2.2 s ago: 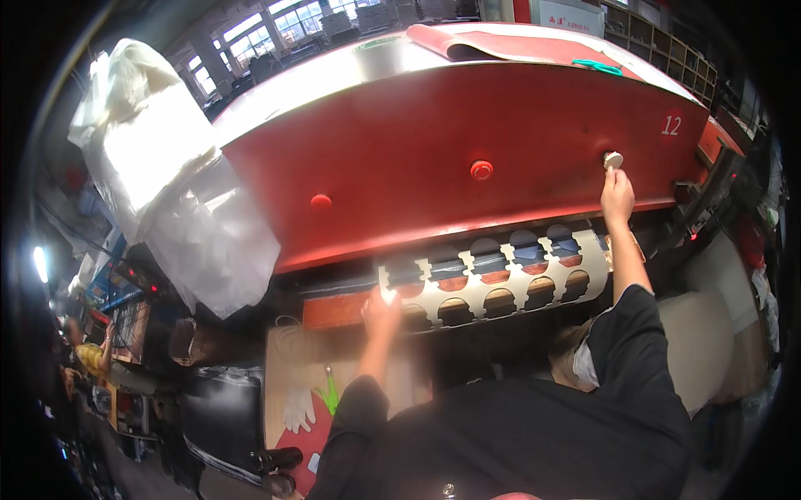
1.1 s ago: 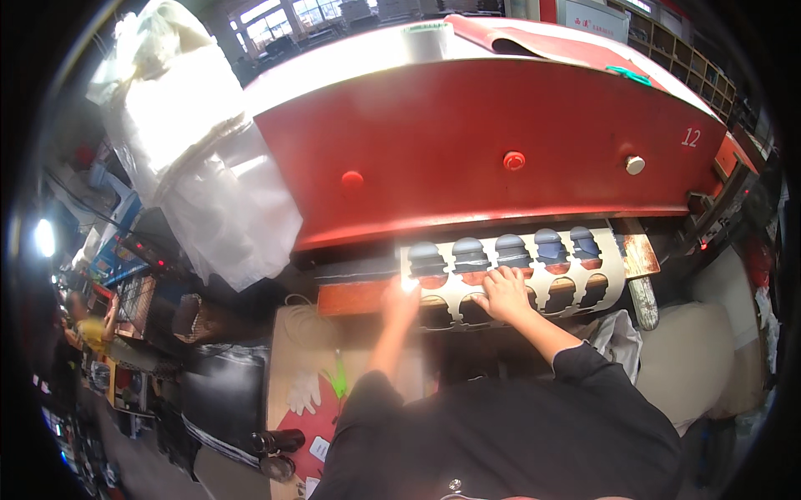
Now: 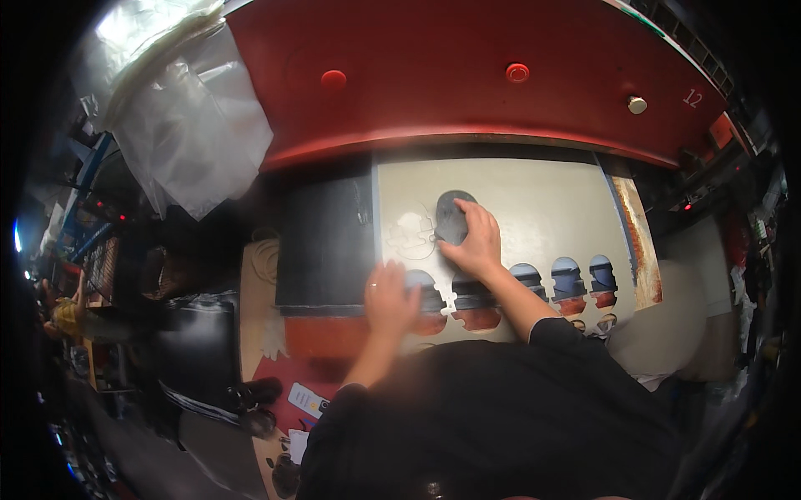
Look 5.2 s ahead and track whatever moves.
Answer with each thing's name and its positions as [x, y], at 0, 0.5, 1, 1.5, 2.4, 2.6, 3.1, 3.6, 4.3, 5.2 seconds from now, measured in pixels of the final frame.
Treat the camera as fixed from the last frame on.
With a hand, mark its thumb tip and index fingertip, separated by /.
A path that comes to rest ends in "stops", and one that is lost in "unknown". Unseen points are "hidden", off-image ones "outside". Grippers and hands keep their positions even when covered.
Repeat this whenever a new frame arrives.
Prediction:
beige sheet with cut-out holes: [501, 247] [501, 247] [505, 245] [507, 231] [509, 220] [512, 223] [520, 268] [517, 281] [521, 276] [499, 213]
dark oval cutting die: [454, 219] [460, 225] [461, 197] [461, 197] [461, 197] [461, 197] [456, 256] [518, 259] [519, 252] [519, 252]
sliding press table with black mat: [466, 256] [466, 256] [471, 253] [476, 245] [482, 227] [481, 236] [483, 289] stops
left hand: [416, 286]/[400, 265] [417, 286]/[401, 263] [391, 313]/[377, 299] [386, 263]/[373, 256] [381, 234]/[368, 233] [381, 260]/[368, 261] [384, 370]/[369, 370] [385, 372]/[373, 372] [384, 357]/[374, 358] [375, 215]/[362, 217]
right hand: [443, 241]/[456, 203] [452, 248]/[463, 209] [513, 300]/[522, 281] [630, 127]/[630, 136] [496, 238]/[502, 228] [505, 266]/[517, 260] [439, 289]/[449, 241] [505, 285]/[516, 246] [549, 334]/[564, 308] [588, 160]/[592, 161]

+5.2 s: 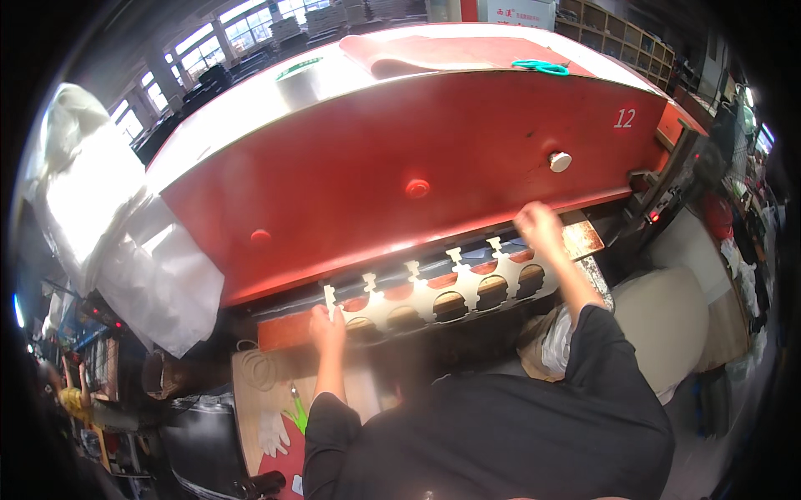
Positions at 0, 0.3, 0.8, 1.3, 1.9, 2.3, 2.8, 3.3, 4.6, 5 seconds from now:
beige sheet with cut-out holes: [444, 285] [441, 287] [446, 288] [458, 318] [463, 336] [463, 336] [461, 323] [447, 280] [462, 302] [471, 323]
dark oval cutting die: [462, 327] [462, 327] [462, 327] [441, 312] [497, 306] [495, 307] [485, 269] [485, 269] [485, 269] [493, 302]
sliding press table with black mat: [423, 285] [424, 286] [424, 296] [437, 335] [437, 335] [437, 335] [434, 323] [429, 276] [449, 307] [461, 339]
left hand: [336, 308]/[326, 312] [333, 310]/[325, 314] [333, 332]/[328, 339] [352, 424]/[348, 430] [357, 437]/[353, 440] [358, 435]/[355, 439] [347, 395]/[344, 401] [329, 313]/[323, 319] [342, 378]/[338, 385] [356, 427]/[352, 433]
right hand: [517, 221]/[522, 219] [468, 284]/[473, 273] [481, 308]/[487, 302] [435, 340]/[441, 298] [489, 331]/[497, 298] [497, 332]/[507, 294] [508, 355]/[520, 333] [555, 158]/[557, 165] [524, 305]/[540, 276] [483, 328]/[494, 292]

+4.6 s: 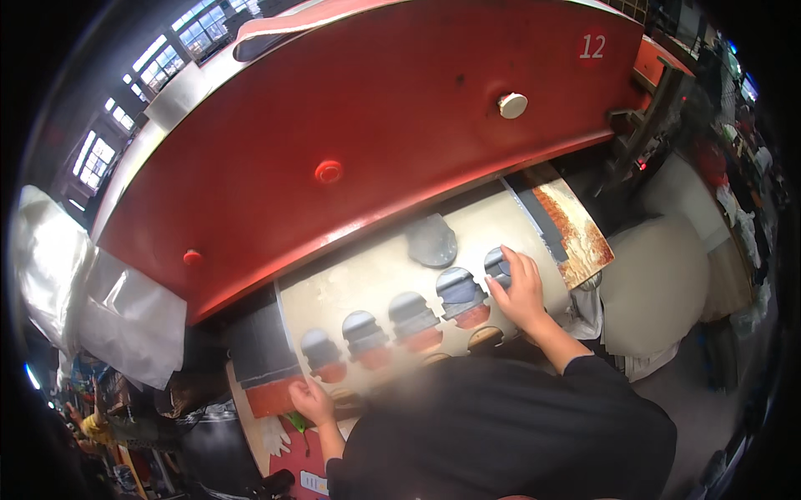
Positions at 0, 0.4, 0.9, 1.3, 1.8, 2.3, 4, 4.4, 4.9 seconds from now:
beige sheet with cut-out holes: [416, 287] [426, 310] [431, 328] [431, 328] [429, 309] [411, 276] [428, 302] [431, 317] [431, 317]
dark oval cutting die: [432, 240] [450, 284] [510, 271] [506, 275] [503, 266] [503, 266] [496, 258] [556, 237] [592, 261]
sliding press table with black mat: [403, 294] [417, 329] [417, 329] [417, 329] [417, 329] [397, 284] [411, 317] stops
left hand: [308, 379]/[306, 387] [329, 427]/[327, 433] [335, 436]/[332, 441] [335, 434]/[333, 440] [328, 420]/[327, 427] [300, 341]/[297, 347] [329, 418]/[329, 429] [377, 430]/[371, 429] [502, 350]/[503, 354]
right hand: [483, 284]/[499, 249] [441, 315]/[444, 273] [501, 294]/[511, 255] [499, 298]/[507, 260] [508, 353]/[518, 328] [491, 212]/[497, 206] [487, 278]/[497, 241] [542, 252]/[562, 221] [562, 275]/[572, 249]

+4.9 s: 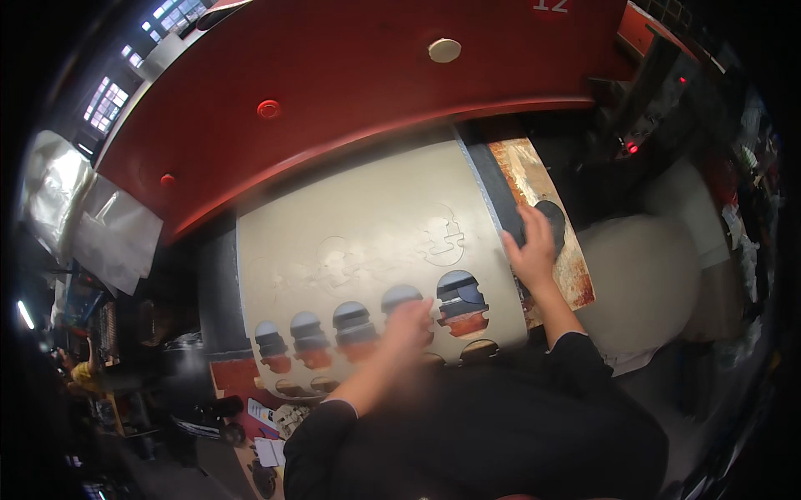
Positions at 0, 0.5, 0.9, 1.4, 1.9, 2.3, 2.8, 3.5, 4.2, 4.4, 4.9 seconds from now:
beige sheet with cut-out holes: [376, 256] [376, 256] [366, 268] [360, 271] [348, 276] [341, 282] [333, 281] [329, 277] [318, 275] [316, 276] [320, 262]
stack of beige cut pieces: [442, 235] [442, 235] [437, 268] [461, 213] [374, 286] [389, 225] [319, 300] [301, 223] [275, 267] [251, 224] [232, 310]
left hand: [428, 302]/[431, 308] [415, 315]/[432, 323] [417, 317]/[442, 305] [399, 313]/[400, 323] [391, 314]/[392, 314] [352, 331]/[354, 322] [352, 332]/[343, 313] [316, 329]/[315, 322] [304, 335]/[311, 317] [271, 335]/[268, 329] [271, 323]/[268, 312]
right hand: [505, 235]/[519, 210] [454, 302]/[445, 257] [459, 298]/[443, 265] [474, 204]/[463, 204] [404, 285]/[379, 270] [399, 212]/[394, 205] [346, 289]/[322, 276] [313, 215]/[311, 204] [300, 257]/[295, 248] [271, 223]/[268, 211] [264, 302]/[251, 289]

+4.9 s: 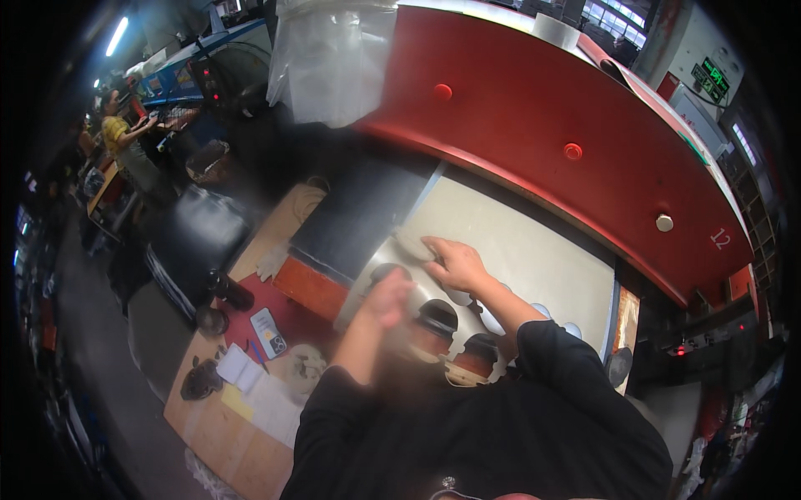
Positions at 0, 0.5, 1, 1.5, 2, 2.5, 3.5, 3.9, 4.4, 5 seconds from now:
beige sheet with cut-out holes: [482, 272] [481, 286] [485, 291] stops
stack of beige cut pieces: [414, 245] [473, 220] [518, 301] [526, 308] [524, 305] [528, 301] [538, 335] [521, 340] [513, 341] [513, 342]
left hand: [408, 282]/[409, 271] [396, 276]/[392, 289] [490, 311]/[486, 279] [503, 305]/[503, 293] [506, 312]/[512, 297] [516, 304]/[522, 294] [529, 327]/[531, 320] [518, 337]/[516, 326] [510, 331]/[506, 322] [512, 327]/[507, 322]
right hand: [431, 263]/[425, 243] [481, 231]/[480, 219] [531, 307]/[537, 298] [531, 320]/[551, 293] [528, 312]/[543, 288] [529, 316]/[539, 289] [565, 340]/[568, 331] [539, 329]/[531, 328] [534, 329]/[534, 329] [528, 336]/[537, 336]

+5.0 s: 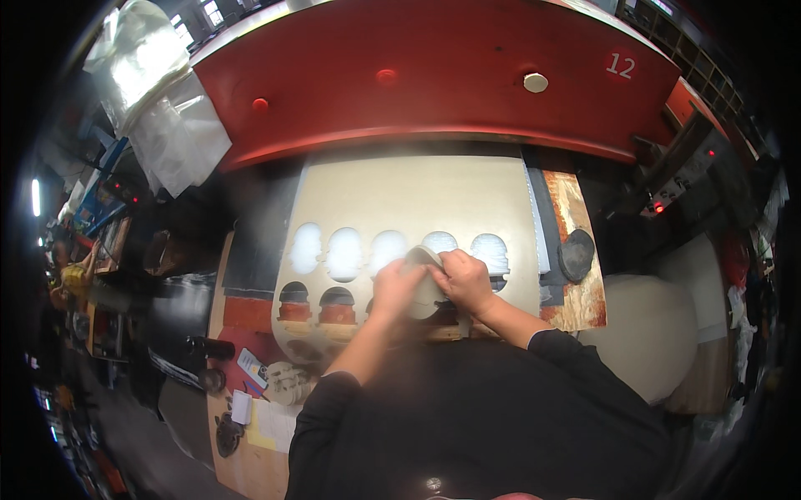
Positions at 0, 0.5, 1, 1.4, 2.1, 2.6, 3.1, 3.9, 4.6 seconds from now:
stack of beige cut pieces: [424, 280] [413, 274] [424, 268] [425, 265] [447, 277] [458, 269] [423, 280] [312, 308] [266, 273]
left hand: [419, 266]/[416, 263] [406, 264]/[403, 257] [406, 255]/[408, 250] [409, 251]/[401, 252] [434, 277]/[421, 269] [429, 255]/[434, 260] [401, 277]/[404, 283] [300, 313]/[308, 308] [260, 271]/[252, 266]
right hand: [430, 268]/[440, 264] [424, 258]/[429, 261] [424, 255]/[419, 263] [426, 255]/[419, 256] [439, 260]/[431, 259] [576, 240]/[570, 238] [628, 289]/[630, 292] [330, 311]/[325, 304] [426, 293]/[425, 281]

